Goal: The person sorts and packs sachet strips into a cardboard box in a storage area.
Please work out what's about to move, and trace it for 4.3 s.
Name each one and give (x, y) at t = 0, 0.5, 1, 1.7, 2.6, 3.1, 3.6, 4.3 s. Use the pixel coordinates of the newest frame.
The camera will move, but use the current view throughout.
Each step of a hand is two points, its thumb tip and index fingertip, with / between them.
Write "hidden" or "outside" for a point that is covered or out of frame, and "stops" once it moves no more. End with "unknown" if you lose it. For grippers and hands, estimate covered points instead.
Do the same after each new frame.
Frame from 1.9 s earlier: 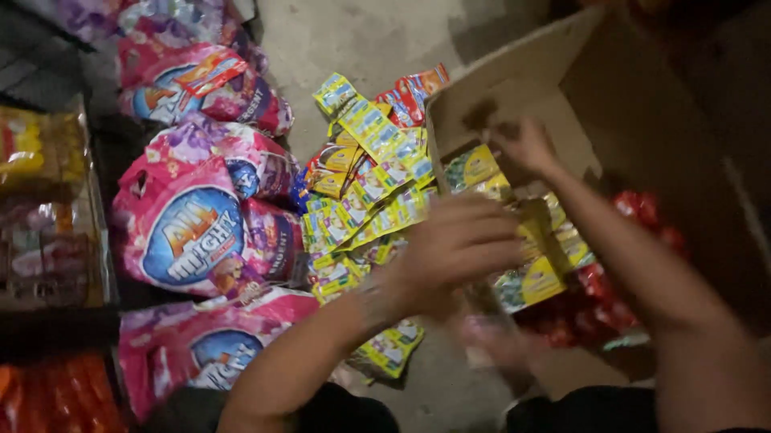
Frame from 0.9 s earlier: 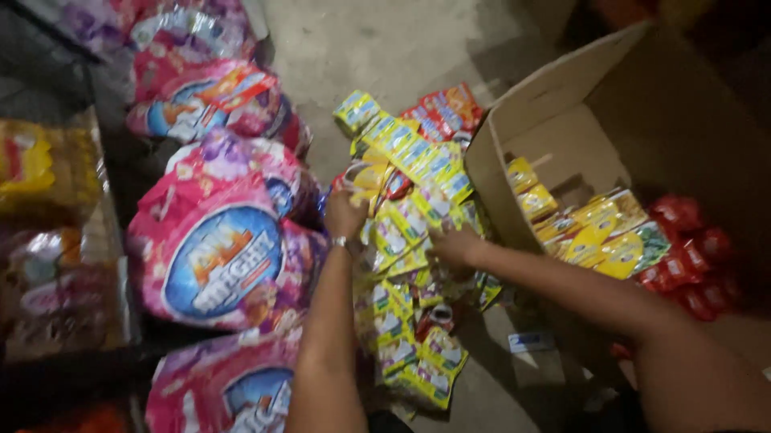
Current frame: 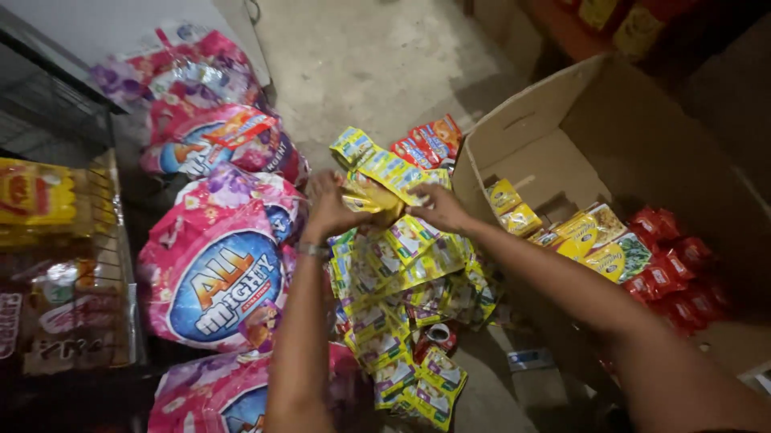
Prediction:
yellow and brown oyster sauce sachet strip: (371, 200) (357, 349) (426, 238) (412, 276) (422, 307) (421, 314) (417, 317) (407, 312)
left hand: (371, 216)/(339, 182) (307, 234)/(305, 124) (396, 166)/(404, 153) (345, 148)/(368, 135) (403, 158)/(402, 145) (400, 161)/(404, 160) (420, 158)/(417, 146) (383, 139)/(387, 135)
right hand: (407, 212)/(409, 191) (406, 244)/(413, 230) (445, 165)/(440, 167) (420, 160)/(444, 118) (446, 135)/(442, 143) (447, 140)/(438, 142) (447, 141)/(441, 150) (423, 155)/(418, 141)

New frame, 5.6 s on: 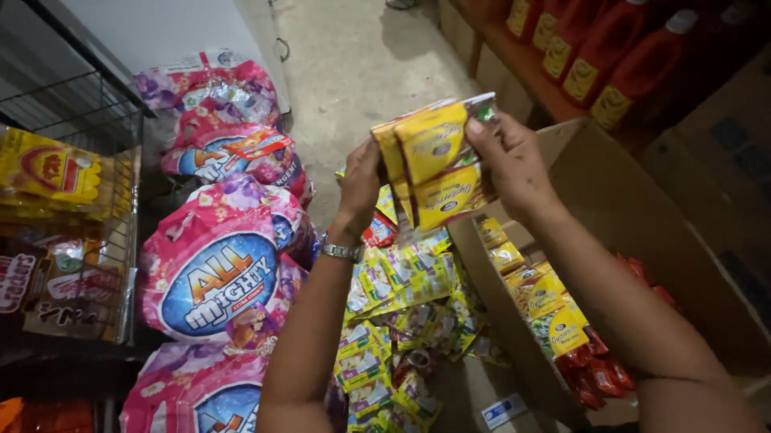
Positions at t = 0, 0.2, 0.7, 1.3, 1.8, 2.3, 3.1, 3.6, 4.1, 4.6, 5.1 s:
yellow and brown oyster sauce sachet strip: (436, 162) (429, 159) (462, 158) (509, 125) (461, 150) (456, 155) (505, 219) (478, 249) (487, 246) (498, 242) (498, 242)
yellow and purple Knorr sachet strip: (401, 272) (401, 272) (401, 272) (401, 272) (401, 272) (401, 272) (401, 272) (401, 272) (401, 272) (401, 272) (365, 229)
left hand: (372, 139)/(398, 143) (383, 135)/(410, 144) (407, 152)/(435, 143) (415, 187)/(415, 190) (389, 139)/(413, 137) (417, 138)/(448, 131) (478, 181)/(458, 164) (478, 205)/(468, 185) (444, 190)/(447, 180) (376, 233)/(375, 233) (388, 266)/(380, 256)
right hand: (473, 125)/(459, 121) (462, 129)/(466, 121) (502, 110)/(496, 102) (597, 73)/(585, 69) (506, 107)/(494, 105) (479, 122)/(482, 124) (514, 198)/(500, 203) (474, 238)/(482, 233) (453, 168)/(451, 163) (403, 232)/(403, 227) (397, 257)/(391, 247)

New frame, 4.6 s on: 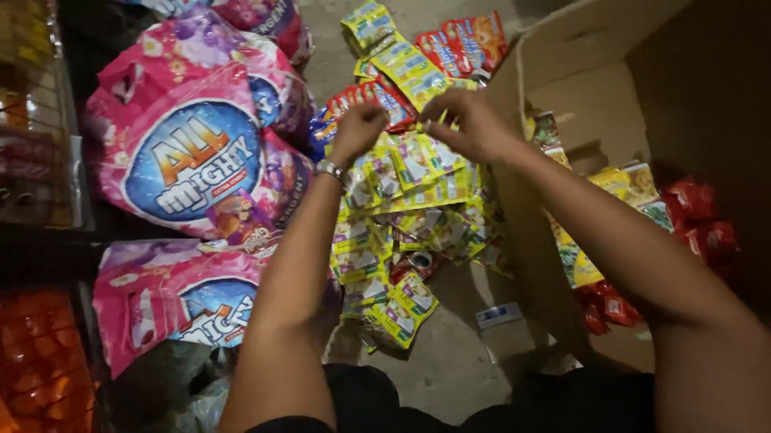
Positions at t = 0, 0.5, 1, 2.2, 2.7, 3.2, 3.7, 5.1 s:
yellow and purple Knorr sachet strip: (404, 164) (396, 153) (413, 136) (513, 177) (549, 186) (596, 73) (672, 29) (617, 36)
left hand: (389, 118)/(387, 117) (399, 159)/(390, 145) (412, 103)/(406, 105) (469, 11)/outside outside (476, 37)/outside (469, 101)/(470, 93) (474, 38)/outside
right hand: (425, 126)/(426, 120) (413, 157)/(407, 142) (427, 110)/(426, 94) (494, 31)/(503, 5) (512, 22)/(517, 9) outside outside outside

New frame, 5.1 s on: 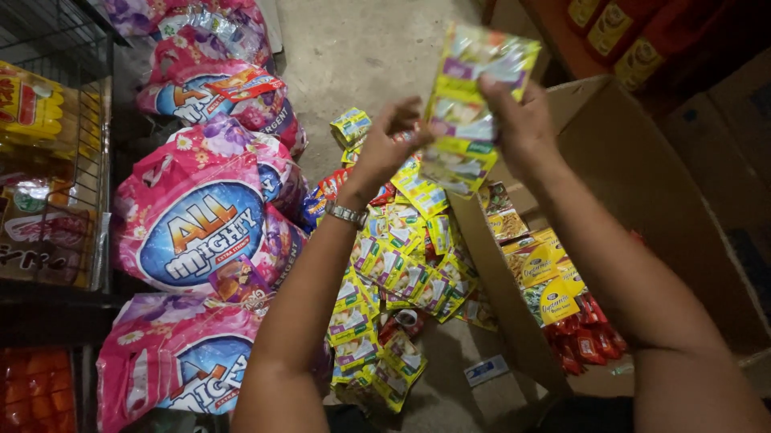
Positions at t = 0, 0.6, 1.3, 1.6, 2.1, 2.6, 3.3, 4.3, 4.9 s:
yellow and purple Knorr sachet strip: (475, 111) (494, 108) (456, 114) (500, 126) (550, 178) (525, 202) stops
yellow and blue Knorr sachet strip: (404, 174) (404, 174) (404, 174) (404, 174) (404, 174) (404, 174) (404, 174) (392, 138) (422, 128)
left hand: (430, 127)/(417, 101) (441, 159)/(453, 161) (435, 135)/(434, 114) (483, 139)/(462, 92) (517, 200)/(513, 193) (514, 201)/(517, 197) (505, 200)/(506, 195) (407, 208)/(416, 191) (389, 139)/(387, 145)
right hand: (486, 81)/(476, 80) (524, 78)/(522, 71) (510, 114)/(490, 81) (511, 116)/(500, 100) (559, 167)/(555, 155) (530, 197)/(529, 183) (513, 203)/(526, 176) (420, 168)/(417, 156) (423, 141)/(430, 117)

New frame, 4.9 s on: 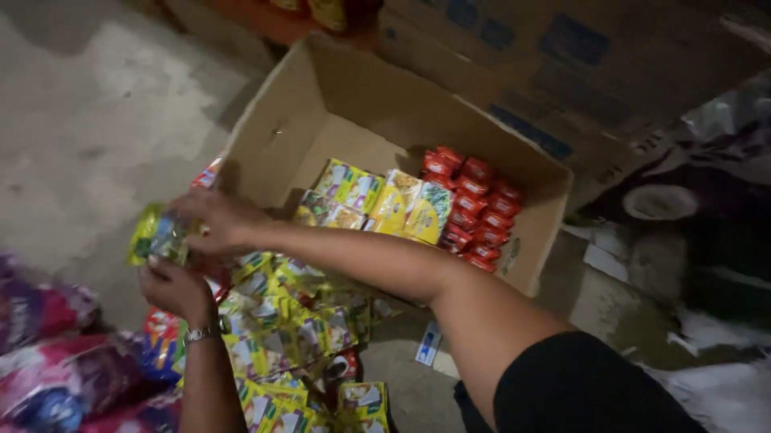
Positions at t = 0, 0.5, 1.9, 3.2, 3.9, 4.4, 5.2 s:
yellow and blue Knorr sachet strip: (166, 237) (125, 245) (194, 185) (131, 261) (211, 173) (177, 192) (186, 213)
left hand: (158, 253)/(165, 257) (8, 275)/(58, 260) (233, 266)/(232, 250) (60, 245)/(37, 241) (217, 272)/(216, 256) (156, 236)/(138, 222) (173, 216)/(107, 216)
right hand: (187, 241)/(171, 211) (166, 249)/(158, 237) (137, 107)/(143, 101) (138, 196)/(112, 213) (206, 55)/(199, 43) (185, 140)/(182, 133) (188, 180)/(185, 189)

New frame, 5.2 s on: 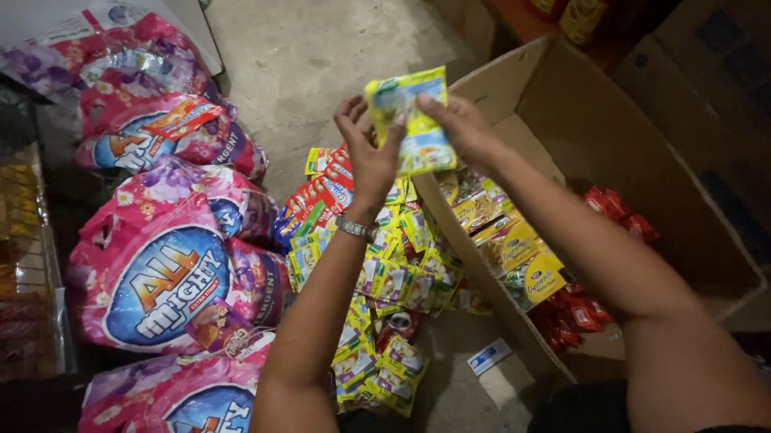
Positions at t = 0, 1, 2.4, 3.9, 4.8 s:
yellow and blue Knorr sachet strip: (412, 120) (501, 178) (494, 178) stops
yellow and purple Knorr sachet strip: (392, 204) (392, 204) (392, 204) (388, 150) (410, 90)
left hand: (402, 118)/(360, 96) (467, 180)/(469, 159) (378, 228)/(376, 224) (342, 111)/(355, 112) (370, 121)/(361, 112)
right hand: (425, 98)/(410, 106) (501, 162)/(499, 164) (368, 185)/(366, 176) (393, 104)/(378, 78) (435, 51)/(427, 74)

